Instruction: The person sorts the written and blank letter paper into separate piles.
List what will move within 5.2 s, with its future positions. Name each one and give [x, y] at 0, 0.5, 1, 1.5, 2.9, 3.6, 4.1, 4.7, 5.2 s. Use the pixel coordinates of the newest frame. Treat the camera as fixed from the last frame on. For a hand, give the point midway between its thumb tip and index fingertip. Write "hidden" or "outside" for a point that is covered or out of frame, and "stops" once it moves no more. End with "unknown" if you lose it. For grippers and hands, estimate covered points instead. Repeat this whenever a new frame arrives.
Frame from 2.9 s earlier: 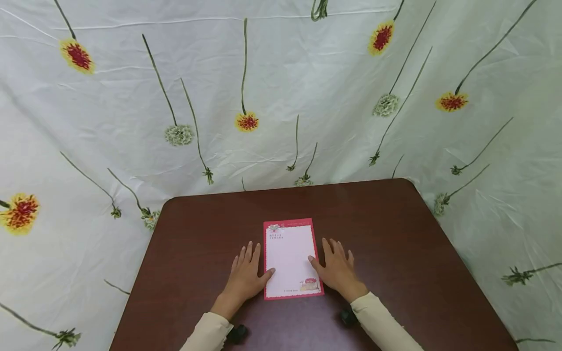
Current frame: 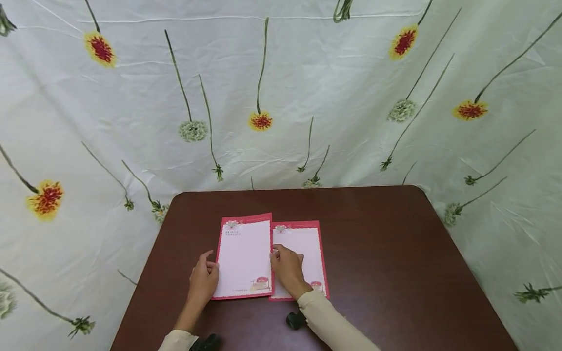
pink-bordered letter paper with writing: [244, 256] [229, 260] [228, 261] stops
blank pink-bordered letter paper: [299, 259] [299, 259] [299, 259] [299, 259] [299, 259] [299, 259] [298, 260] [300, 256] [328, 251]
left hand: [203, 256] [188, 260] [188, 262] [189, 263] [261, 259] [263, 260] [265, 259] [267, 252] [292, 249]
right hand: [261, 250] [245, 255] [242, 262] [243, 258] [311, 253] [308, 255] [308, 255] [312, 250] [342, 243]

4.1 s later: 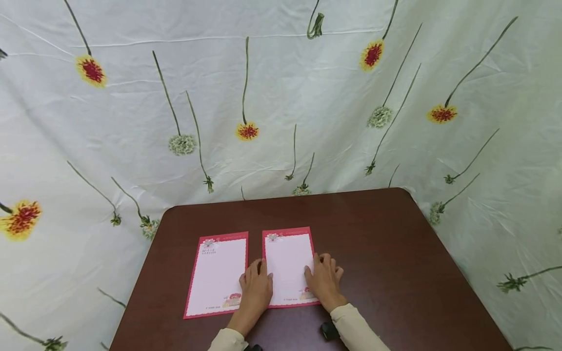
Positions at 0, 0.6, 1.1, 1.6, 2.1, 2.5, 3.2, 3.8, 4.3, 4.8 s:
blank pink-bordered letter paper: [290, 266] [291, 262] [318, 255] [345, 257] [352, 258] stops
left hand: [257, 267] [259, 260] [283, 255] [313, 259] [322, 264] [323, 267] [323, 272] [299, 261] [254, 262] [254, 266]
right hand: [299, 261] [303, 255] [332, 247] [360, 249] [367, 251] [366, 253] [366, 256] [332, 248] [303, 258] [300, 263]

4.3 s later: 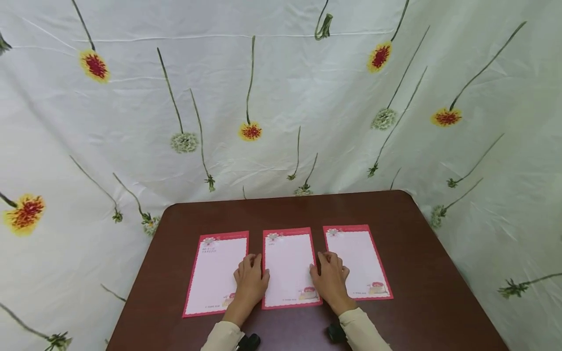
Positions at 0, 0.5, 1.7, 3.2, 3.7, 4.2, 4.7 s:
pink-bordered letter paper with a short note: [290, 267] [290, 267] [290, 266] [217, 270] stops
left hand: [255, 262] [255, 266] [254, 261] [178, 266] [180, 270] [181, 273] [215, 268]
right hand: [304, 259] [301, 264] [303, 259] [229, 268] [229, 269] [234, 270] [280, 250]

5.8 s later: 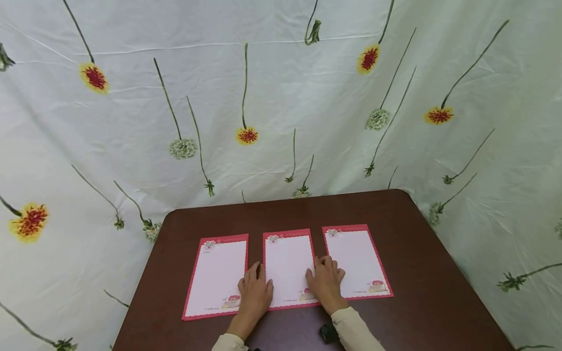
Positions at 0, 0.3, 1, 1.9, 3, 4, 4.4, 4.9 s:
blank pink-bordered letter paper: [290, 268] [290, 268] [291, 267] [319, 258] [354, 259] stops
left hand: [257, 272] [257, 272] [258, 268] [287, 262] [326, 269] stops
right hand: [300, 264] [300, 264] [302, 258] [333, 251] [370, 253] [369, 257] stops

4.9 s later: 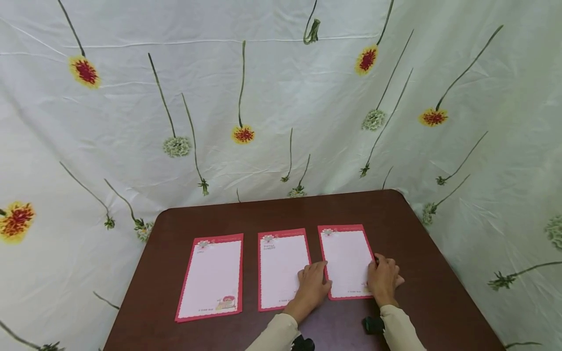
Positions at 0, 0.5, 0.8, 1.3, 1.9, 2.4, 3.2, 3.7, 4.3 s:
pink-bordered letter paper with writing: [284, 268] [284, 268] [284, 268] [284, 268] [284, 268] [285, 268] [273, 264] [241, 268] [215, 274]
left hand: [318, 271] [292, 260] [267, 258] [251, 266] [252, 266] [252, 265] [238, 257] [204, 261] [176, 269]
right hand: [363, 258] [347, 249] [320, 248] [295, 260] [294, 262] [294, 262] [286, 254] [254, 258] [228, 265]

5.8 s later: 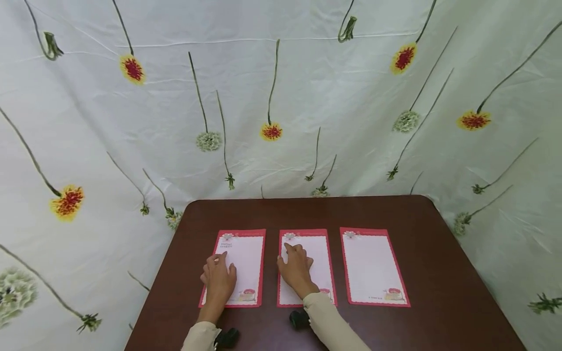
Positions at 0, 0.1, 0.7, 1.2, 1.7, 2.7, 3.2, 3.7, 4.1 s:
blank pink-bordered letter paper: [306, 267] [306, 267] [306, 267] [306, 267] [306, 267] [305, 266] [313, 262] [341, 257] [360, 259]
left hand: [219, 257] [228, 256] [269, 259] [271, 263] [272, 264] [272, 259] [279, 255] [305, 253] [325, 259]
right hand: [270, 251] [278, 248] [316, 252] [319, 258] [317, 258] [317, 257] [325, 252] [354, 247] [373, 251]

